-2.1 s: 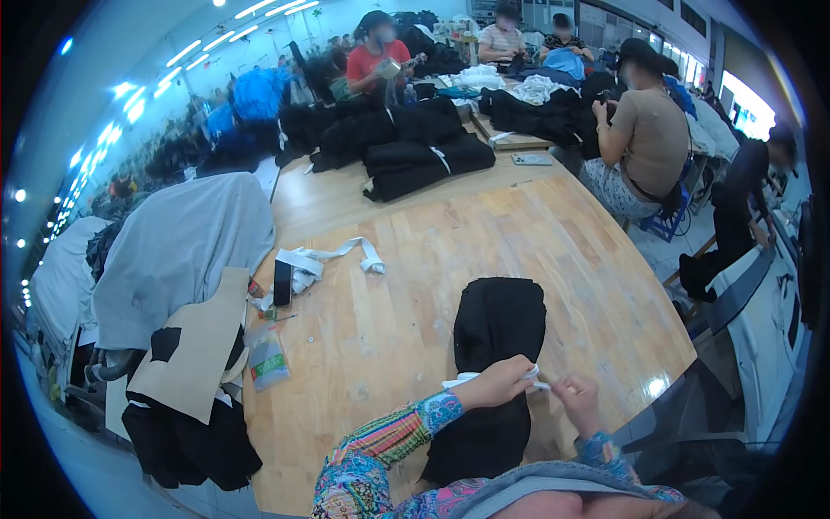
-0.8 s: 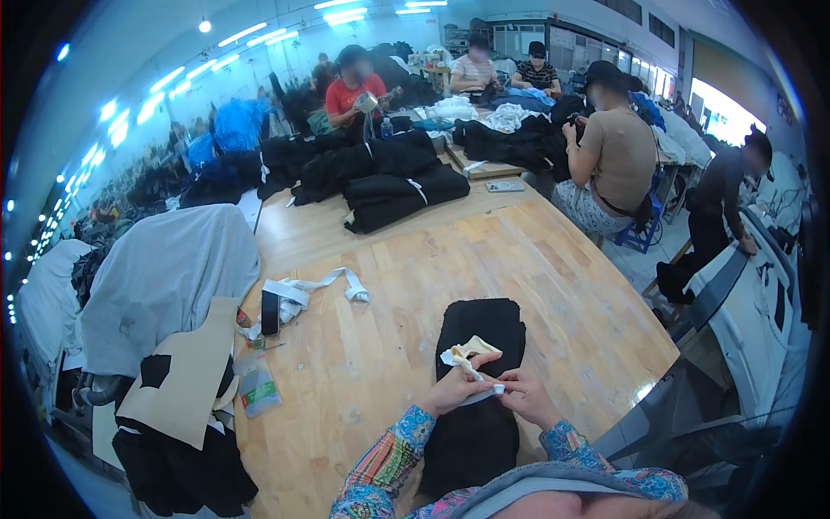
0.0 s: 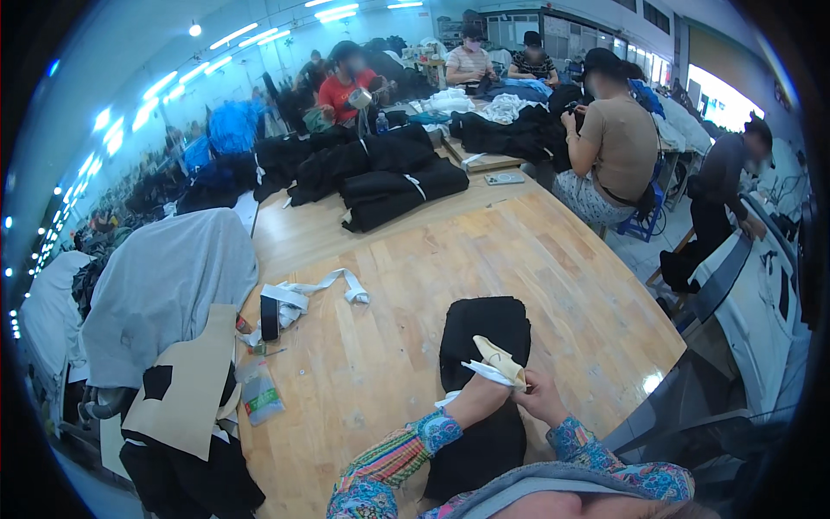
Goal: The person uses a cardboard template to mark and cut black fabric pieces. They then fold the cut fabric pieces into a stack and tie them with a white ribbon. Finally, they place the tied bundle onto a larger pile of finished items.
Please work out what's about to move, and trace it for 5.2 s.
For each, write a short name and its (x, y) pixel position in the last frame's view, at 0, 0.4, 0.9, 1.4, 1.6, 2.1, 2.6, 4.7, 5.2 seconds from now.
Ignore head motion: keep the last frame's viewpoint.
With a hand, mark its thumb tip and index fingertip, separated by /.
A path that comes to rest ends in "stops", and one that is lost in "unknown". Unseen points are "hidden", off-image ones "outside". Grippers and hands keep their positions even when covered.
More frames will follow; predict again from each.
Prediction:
rolled black fabric bundle: (482, 389) (482, 389) (482, 389) (473, 406) (474, 394) (418, 226) (363, 162) stops
white ribbon with beige tag: (495, 368) (491, 384) (477, 404) (478, 375) (490, 354) (482, 183) (383, 140) stops
large stack of black fabric pieces: (218, 477) (218, 477) (218, 477) (218, 477) (218, 477) (218, 477) (218, 477) (218, 461) (252, 453)
white ribbon with beige tag: (220, 433) (220, 433) (220, 433) (220, 433) (220, 433) (220, 433) hidden (203, 424) (216, 427)
left hand: (512, 388)/(513, 381) (511, 396)/(518, 384) (466, 437)/(471, 425) (465, 474)/(449, 440) (427, 454)/(412, 415) (406, 447)/(388, 432) (408, 444)/(391, 430) (196, 451)/(183, 452) (223, 454)/(209, 457)
right hand: (510, 393)/(513, 388) (513, 372)/(505, 374) (519, 372)/(513, 376) (506, 380)/(487, 390) (509, 383)/(482, 385) (465, 204)/(444, 197) (424, 244)/(438, 235) unknown

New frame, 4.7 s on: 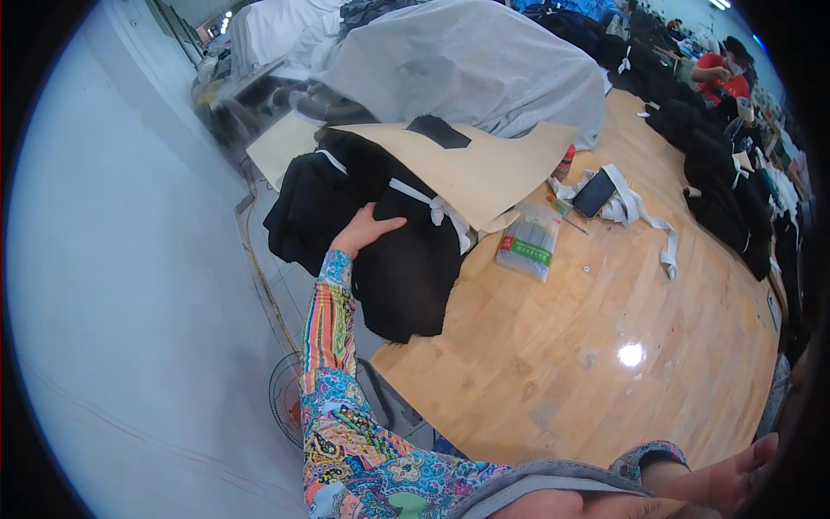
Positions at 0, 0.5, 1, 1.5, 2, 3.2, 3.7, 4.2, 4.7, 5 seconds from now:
brown cardboard template: (469, 162) (469, 162) (469, 162) (452, 246) (448, 233) (543, 158) (550, 158) stops
large stack of black fabric pieces: (409, 247) (467, 280) (458, 282) (471, 341) (473, 352) (460, 314) (460, 314) (460, 314) (454, 327) (459, 346)
tied black fabric bundle: (315, 195) (315, 195) (315, 195) (315, 195) (315, 195) (350, 192) (364, 187) (368, 188) stops
white ribbon with beige tag: (434, 205) (457, 225) (444, 229) (480, 309) (452, 320) (494, 304) (494, 304) (494, 304) (485, 318) (493, 342)
left hand: (399, 221)/(375, 205) (434, 252)/(409, 238) (426, 254)/(430, 266) (450, 354)/(446, 364) (428, 320)/(426, 329) (305, 180)/(288, 178) (366, 204)/(356, 177) (411, 226)/(411, 200) (415, 339)/(400, 321) (419, 349)/(412, 335)

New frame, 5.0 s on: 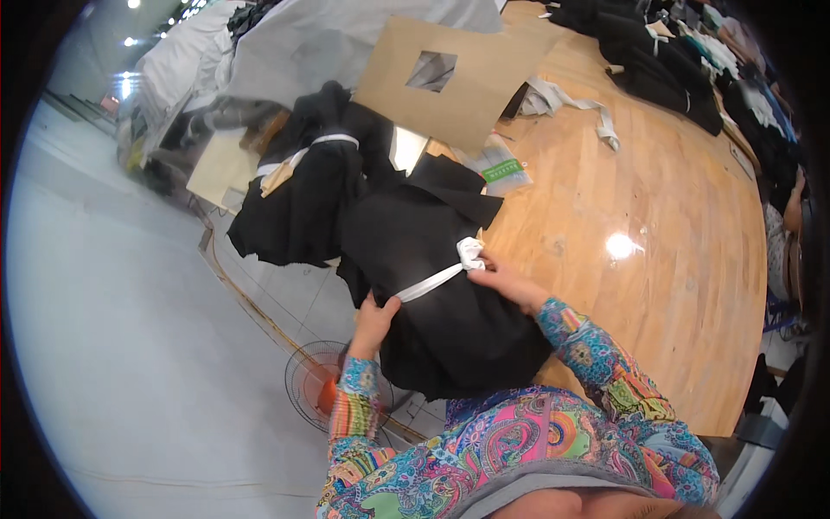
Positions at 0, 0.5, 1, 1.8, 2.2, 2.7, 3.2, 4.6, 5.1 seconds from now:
large stack of black fabric pieces: (431, 279) (443, 254) (604, 278) (600, 271) (600, 271) (600, 271) (600, 271) (600, 271) (602, 279)
white ribbon with beige tag: (459, 263) (454, 302) (623, 262) (568, 258) (575, 244) (584, 268) (538, 273) (662, 336) (687, 319)
left hand: (395, 295)/(386, 286) (451, 265)/(480, 259) (575, 259)/(576, 251) (528, 259)/(525, 244) (534, 266)/(530, 267) (547, 280)/(536, 275) (415, 367)/(399, 373) (541, 300)/(542, 283) (560, 332)/(543, 292)
right hand: (468, 276)/(473, 258) (471, 412)/(502, 314) (579, 309)/(625, 281) (579, 315)/(620, 282) (579, 280)/(612, 248) (578, 280)/(608, 249) (587, 278)/(600, 265) (701, 362)/(697, 362) (658, 318)/(658, 304)

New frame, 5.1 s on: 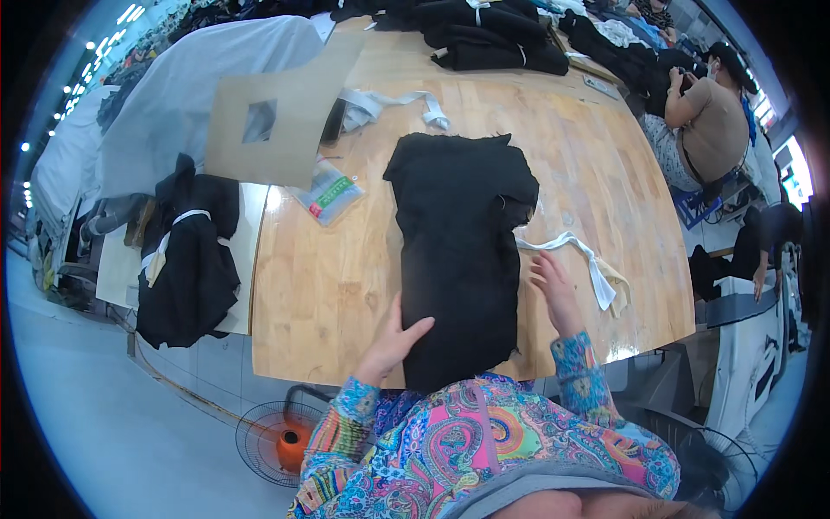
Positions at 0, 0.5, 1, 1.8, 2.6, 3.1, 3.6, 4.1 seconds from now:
large stack of black fabric pieces: (460, 253) (466, 245) (466, 245) (466, 249) (479, 245) (475, 242) (475, 243) (485, 244)
white ribbon with beige tag: (577, 253) (565, 253) (361, 278) stops
left hand: (434, 319)/(409, 288) (350, 329)/(350, 324) (387, 280)/(377, 252) (464, 288)/(449, 250) (447, 307)/(444, 292) (408, 210)/(409, 216) (426, 202)/(438, 203) (439, 183)/(446, 182)
right hand: (542, 265)/(541, 252) (508, 250)/(517, 234) (521, 247)/(529, 234) (500, 312)/(503, 285) (553, 319)/(582, 289) (533, 340)/(572, 313) (556, 330)/(546, 321) (568, 328)/(563, 321)

